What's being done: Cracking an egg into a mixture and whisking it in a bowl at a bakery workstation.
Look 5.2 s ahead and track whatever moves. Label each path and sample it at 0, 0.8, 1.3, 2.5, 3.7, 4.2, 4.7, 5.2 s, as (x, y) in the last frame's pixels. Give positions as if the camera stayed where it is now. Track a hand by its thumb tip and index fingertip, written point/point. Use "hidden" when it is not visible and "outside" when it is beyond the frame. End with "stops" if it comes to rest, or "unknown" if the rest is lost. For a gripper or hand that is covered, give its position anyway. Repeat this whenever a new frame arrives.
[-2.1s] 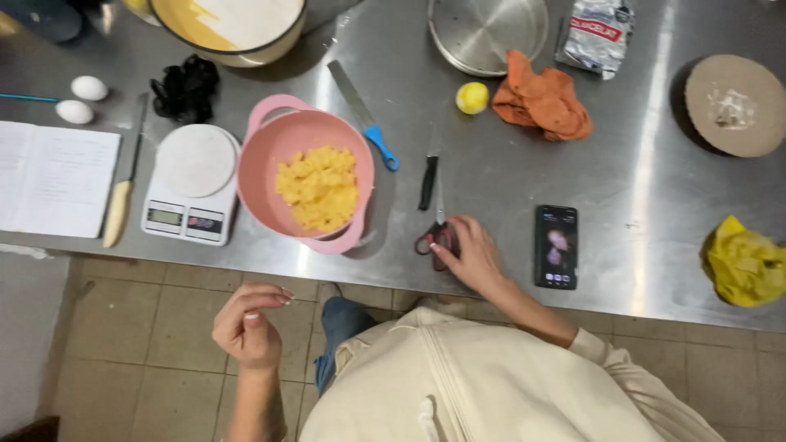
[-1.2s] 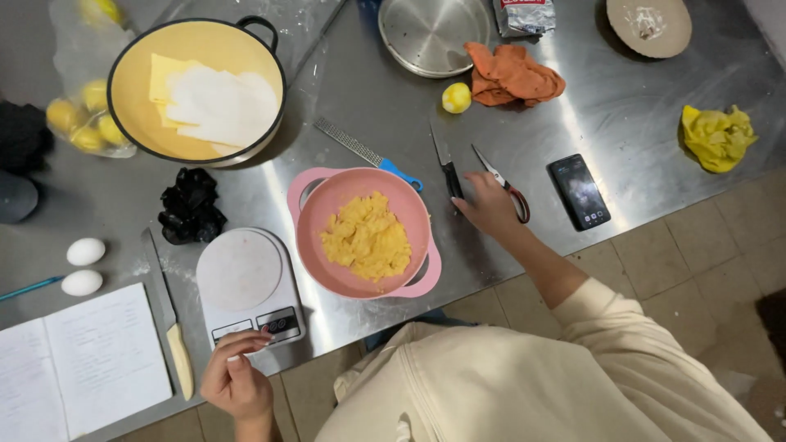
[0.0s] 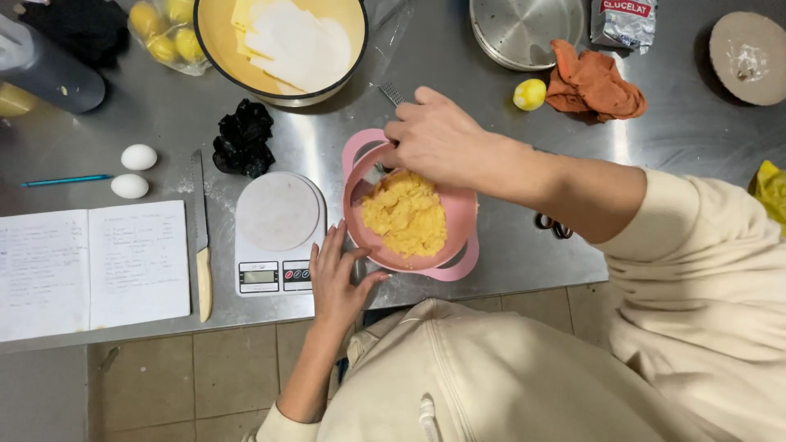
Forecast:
black-handled knife: (381, 169) (388, 160) (405, 147) (416, 154) (468, 230) (459, 235) (466, 222) (607, 300)
right hand: (406, 161)/(392, 164) (413, 145)/(402, 149) (434, 137)/(432, 136) (448, 160)/(453, 155) (488, 209)/(490, 213) (480, 223)/(481, 221) (512, 204)/(506, 216) (629, 287)/(612, 281)

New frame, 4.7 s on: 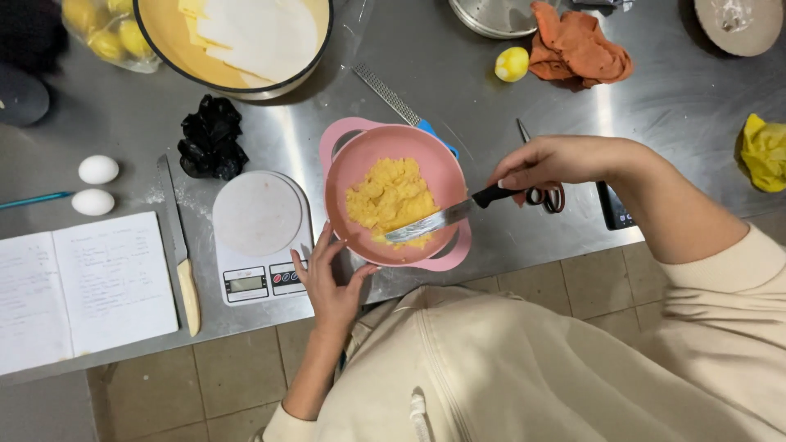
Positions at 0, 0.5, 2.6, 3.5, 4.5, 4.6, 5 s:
black-handled knife: (457, 210) (608, 294) (498, 122) stops
pink two-handled bowl: (395, 195) (399, 195) (413, 179) stops
white egg: (98, 169) (98, 169) (98, 169) (98, 169) (105, 158) (108, 158) (283, 225)
left hand: (378, 270)/(344, 243) (373, 272)/(344, 248) (125, 273)/(95, 255) (133, 285)/(125, 268) (128, 166)/(93, 144) (131, 169)/(106, 152) (286, 242)/(287, 205)
right hand: (503, 188)/(498, 200) (632, 274)/(614, 269) (456, 225)/(461, 204) (401, 234)/(400, 225) (409, 259)/(412, 250) (415, 262)/(417, 248) (316, 275)/(322, 223)

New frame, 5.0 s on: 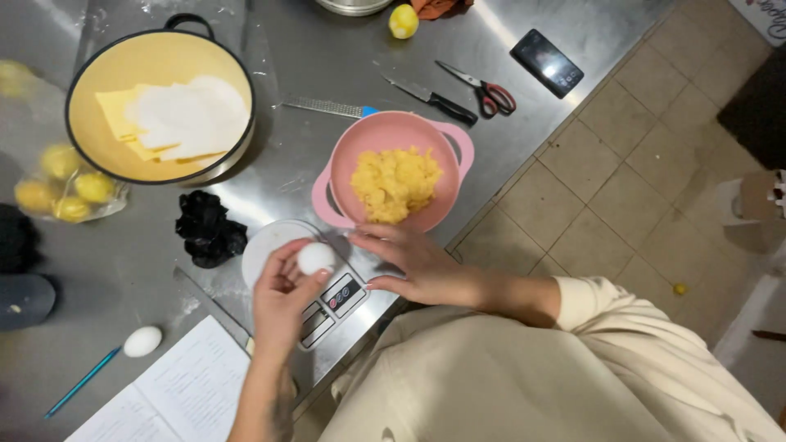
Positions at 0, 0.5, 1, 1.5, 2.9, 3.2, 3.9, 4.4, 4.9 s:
pink two-handled bowl: (394, 173) (394, 173) (405, 164) (408, 165) (432, 156) stops
white egg: (316, 258) (463, 152) (494, 110) (491, 115) (424, 140) (425, 141) (437, 130) stops
left hand: (324, 271)/(307, 241) (439, 207)/(405, 177) (382, 207)/(362, 202) (366, 193)/(343, 185) (426, 155)/(408, 129) (426, 158)/(408, 129) (408, 171)/(416, 133) (417, 163)/(414, 119) (441, 152)/(415, 121)
right hand: (367, 284)/(350, 237) (461, 179)/(454, 135) (492, 130)/(484, 103) (489, 130)/(483, 104) (434, 149)/(421, 126) (438, 150)/(420, 126) (458, 126)/(437, 123) (461, 125)/(433, 112) (452, 135)/(444, 102)

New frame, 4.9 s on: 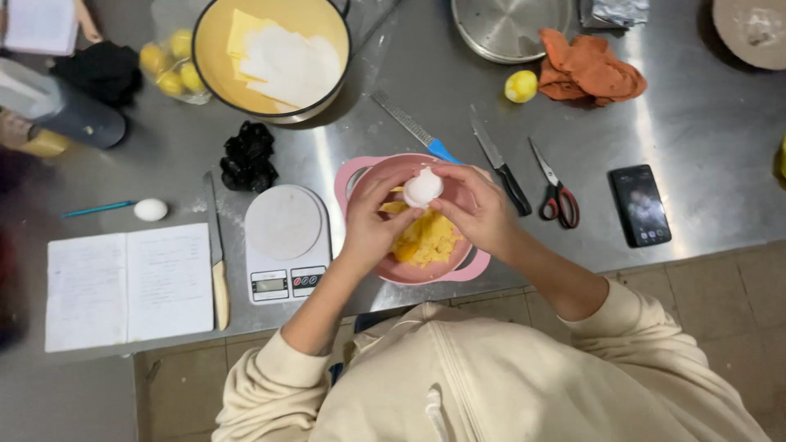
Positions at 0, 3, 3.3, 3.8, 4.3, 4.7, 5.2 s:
white egg: (422, 188) hidden outside outside hidden hidden hidden
crumpled black gloves: (249, 157) hidden outside outside outside outside hidden
left hand: (421, 214)/(411, 175) (662, 314)/(693, 323) outside outside outside outside outside
right hand: (434, 204)/(437, 172) outside outside outside outside outside outside

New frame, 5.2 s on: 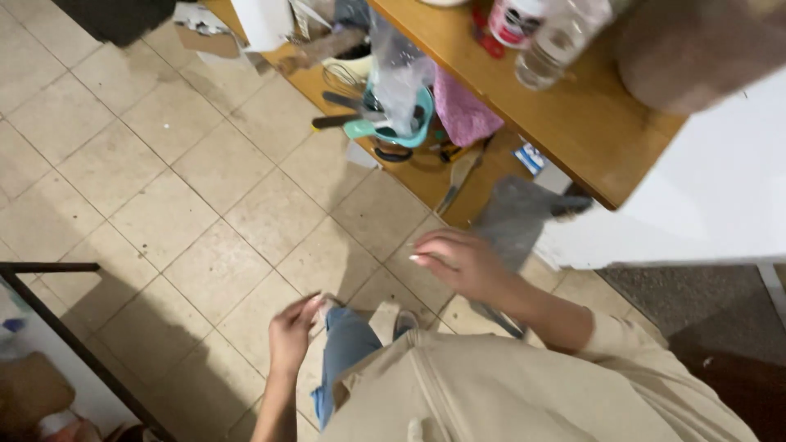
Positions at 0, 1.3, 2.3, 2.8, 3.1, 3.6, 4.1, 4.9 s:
left hand: (313, 297)/(319, 297) (270, 371)/(251, 348) outside outside outside outside outside outside
right hand: (418, 260)/(420, 247) (312, 243)/(290, 203) outside outside outside outside outside outside

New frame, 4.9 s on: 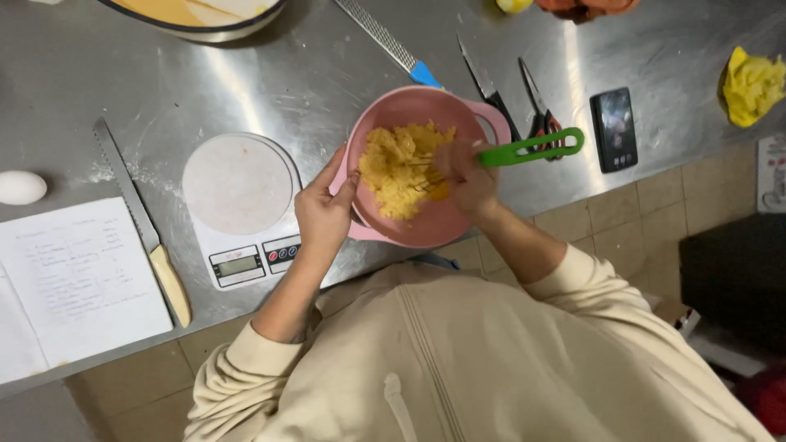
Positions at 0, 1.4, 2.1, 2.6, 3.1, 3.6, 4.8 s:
pink two-handled bowl: (420, 167) (437, 159) (427, 162) (433, 164) (426, 159) (431, 162) (439, 167)
green-handled whisk: (489, 157) (498, 170) (502, 186) (515, 172) (461, 185) (455, 194) (467, 180)
left hand: (353, 180)/(340, 149) (366, 167)/(353, 131) (362, 183)/(347, 155) (370, 185)/(355, 156) (366, 184)/(350, 151) (368, 187)/(355, 156) (375, 189)/(363, 159)
right hand: (456, 158)/(457, 170) (478, 155)/(486, 184) (475, 189)/(480, 194) (482, 167)/(486, 189) (430, 182)/(444, 191) (436, 180)/(443, 186) (437, 178)/(437, 183)

